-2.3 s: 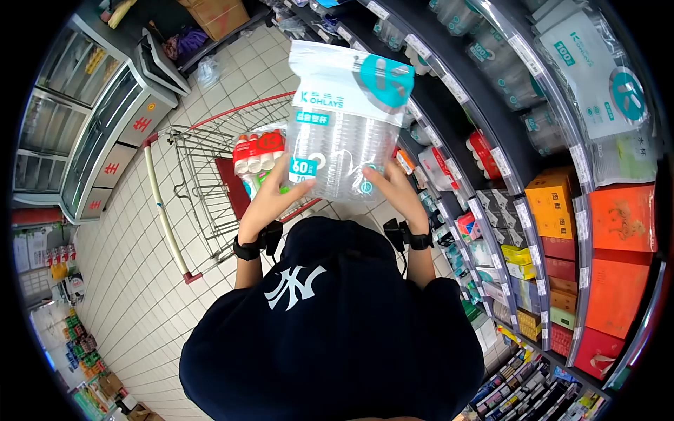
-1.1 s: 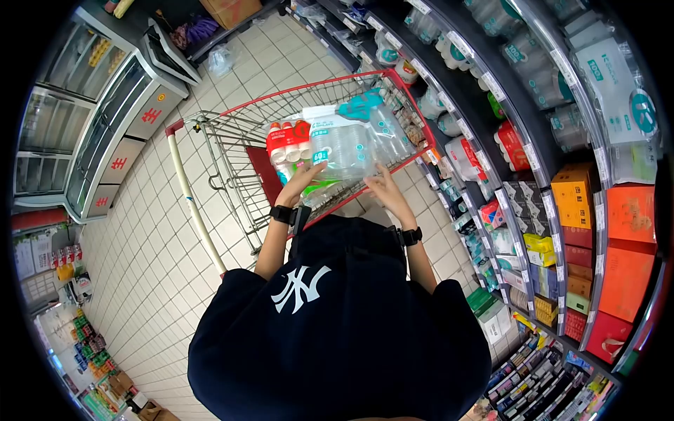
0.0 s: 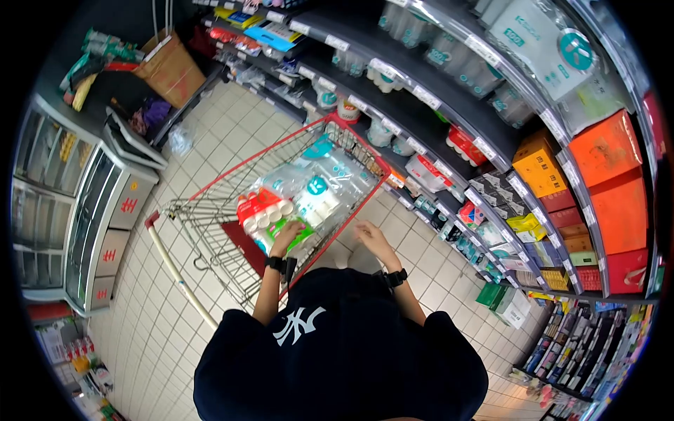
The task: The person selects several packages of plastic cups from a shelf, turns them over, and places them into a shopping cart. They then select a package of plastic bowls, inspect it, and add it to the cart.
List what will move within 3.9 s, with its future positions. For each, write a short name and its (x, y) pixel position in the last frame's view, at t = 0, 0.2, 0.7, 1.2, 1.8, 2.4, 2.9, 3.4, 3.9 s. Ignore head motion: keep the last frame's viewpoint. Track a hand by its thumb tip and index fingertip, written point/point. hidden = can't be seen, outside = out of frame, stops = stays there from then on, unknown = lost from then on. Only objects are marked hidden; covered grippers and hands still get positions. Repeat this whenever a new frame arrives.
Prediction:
red-trimmed wire shopping cart: (276, 210) (276, 210) (276, 210) (304, 197) (317, 188) (305, 169) (432, 35) stops
left hand: (299, 227)/(302, 226) (306, 237)/(306, 235) (346, 218)/(341, 213) (364, 212)/(360, 204) (367, 200)/(365, 191) (352, 178)/(352, 174) (422, 71)/(422, 70) (496, 29)/(494, 13) (505, 37)/(492, 18)
right hand: (357, 230)/(354, 227) (369, 227)/(366, 231) (393, 206)/(389, 211) (430, 199)/(425, 202) (455, 196)/(449, 198) (513, 147)/(510, 144) (562, 106)/(577, 103) (556, 81)/(573, 87) (548, 77)/(563, 82)

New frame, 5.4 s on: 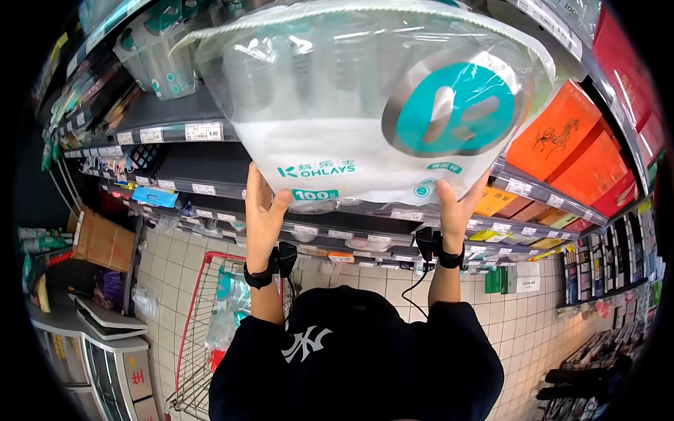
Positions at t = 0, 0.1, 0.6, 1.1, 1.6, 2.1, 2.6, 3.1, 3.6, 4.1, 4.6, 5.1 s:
100-count white and teal cup pack: (369, 121) (370, 121) (378, 140) (405, 162) (412, 186) (422, 216) (390, 230) (277, 263) (208, 296) (198, 327) (221, 348) (239, 373)
left hand: (292, 187)/(271, 150) (303, 199)/(272, 158) (321, 229)/(283, 177) (343, 253)/(308, 203) (359, 285)/(319, 238) (375, 310)/(333, 264) (352, 326)/(304, 282) (274, 358)/(228, 325) (230, 371)/(193, 348) (212, 377)/(194, 367) (234, 383)/(223, 377) (259, 401)/(256, 398)
right hand: (435, 176)/(478, 143) (436, 178)/(475, 149) (446, 193)/(473, 164) (465, 217)/(484, 184) (470, 236)/(482, 202) (480, 256)/(490, 222) (459, 267)/(470, 221) (366, 282)/(377, 222) (276, 298)/(281, 252) (238, 316)/(236, 295) (244, 331)/(247, 312) (254, 360)/(255, 347)

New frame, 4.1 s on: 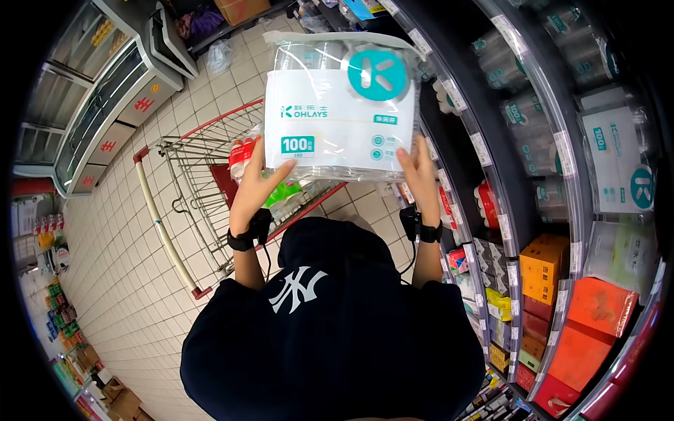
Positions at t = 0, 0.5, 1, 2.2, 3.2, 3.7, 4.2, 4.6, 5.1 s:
100-count white and teal cup pack: (341, 111) (295, 145) (272, 179) (268, 185) (267, 179) stops
left hand: (291, 160)/(278, 134) (270, 183)/(261, 168) (255, 217)/(251, 211) (248, 195)/(241, 179) (281, 175)/(284, 162) (319, 170)/(326, 163) (350, 167)/(358, 161) (376, 172)/(385, 167) (403, 194)/(412, 189)
right hand: (398, 146)/(406, 132) (337, 156)/(349, 146) (305, 183)/(311, 175) (308, 201)/(314, 190) (353, 185)/(352, 178) (416, 200)/(419, 189) (472, 230)/(477, 219) (495, 252)/(500, 241) (498, 271)/(504, 261)

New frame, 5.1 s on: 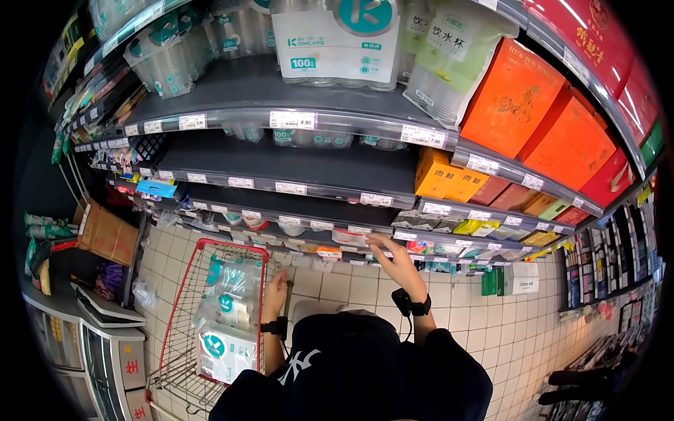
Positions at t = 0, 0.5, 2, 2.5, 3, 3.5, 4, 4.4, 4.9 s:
100-count white and teal cup pack: (337, 37) (337, 37) (335, 36) (332, 40) (337, 48) (312, 110) (282, 46) (274, 55) (278, 77)
left hand: (282, 278)/(285, 268) (273, 227)/(279, 217) (285, 72)/(276, 49) (272, 67)/(267, 49) (257, 69)/(253, 51) (240, 120)/(241, 106) (205, 82)/(199, 67) (200, 98)/(191, 77) (219, 144)/(201, 110)
right hand: (374, 247)/(370, 234) (376, 234)/(371, 221) (379, 64)/(398, 57) (358, 73)/(382, 57) (355, 87)/(378, 59) (382, 140)/(391, 130) (334, 92)/(353, 73) (339, 82)/(366, 64) (363, 101)/(374, 85)

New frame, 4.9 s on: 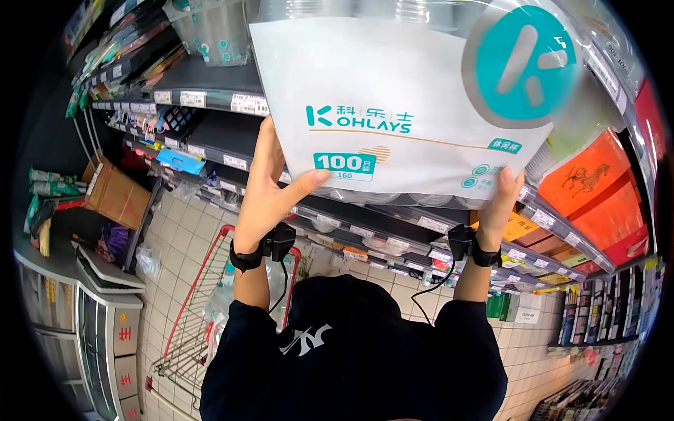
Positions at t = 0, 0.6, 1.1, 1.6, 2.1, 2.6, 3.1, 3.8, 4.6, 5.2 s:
100-count white and teal cup pack: (405, 89) (421, 138) (418, 185) (399, 208) (334, 238) (283, 266) (273, 294) (242, 288) (284, 287) (284, 287)
red-trimmed wire shopping cart: (214, 310) (214, 310) (214, 310) (214, 310) (214, 310) (214, 310) (214, 310) (214, 310) (214, 310) (232, 335)
left hand: (328, 171)/(294, 106) (370, 264)/(318, 189) (382, 328)/(339, 275) (360, 338)/(317, 291) (305, 361)/(258, 321) (260, 366)/(228, 336) (258, 358)/(244, 339) (240, 323)/(235, 324) (261, 320)/(262, 312) (281, 338)/(282, 329)
right hand: (504, 164)/(502, 136) (526, 216)/(512, 186) (515, 266)/(503, 230) (473, 275)/(467, 242) (407, 288)/(403, 255) (346, 299)/(341, 274) (313, 298)/(317, 298) (290, 300)/(289, 279) (284, 314)/(279, 306) (286, 312)/(282, 308)

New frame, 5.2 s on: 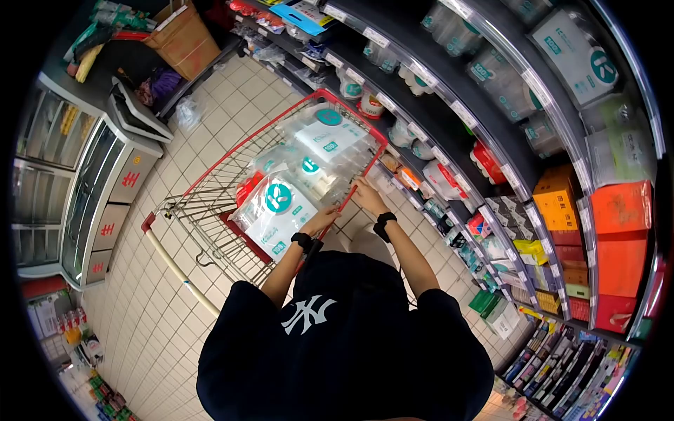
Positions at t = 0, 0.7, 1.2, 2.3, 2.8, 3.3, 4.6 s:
red-trimmed wire shopping cart: (271, 198) (282, 205) (301, 219) (317, 220) (268, 182) stops
left hand: (340, 211)/(340, 205) (347, 228)/(349, 217) (353, 249)/(358, 241) (373, 240)/(359, 237) (415, 227)/(406, 219) (529, 193)/(528, 186) (557, 139)/(559, 138)
right hand: (356, 189)/(354, 183) (365, 203)/(364, 199) (380, 225)/(377, 222) (439, 233)/(439, 221) (501, 233)/(504, 220) (578, 219)/(588, 214) (602, 168)/(615, 169)

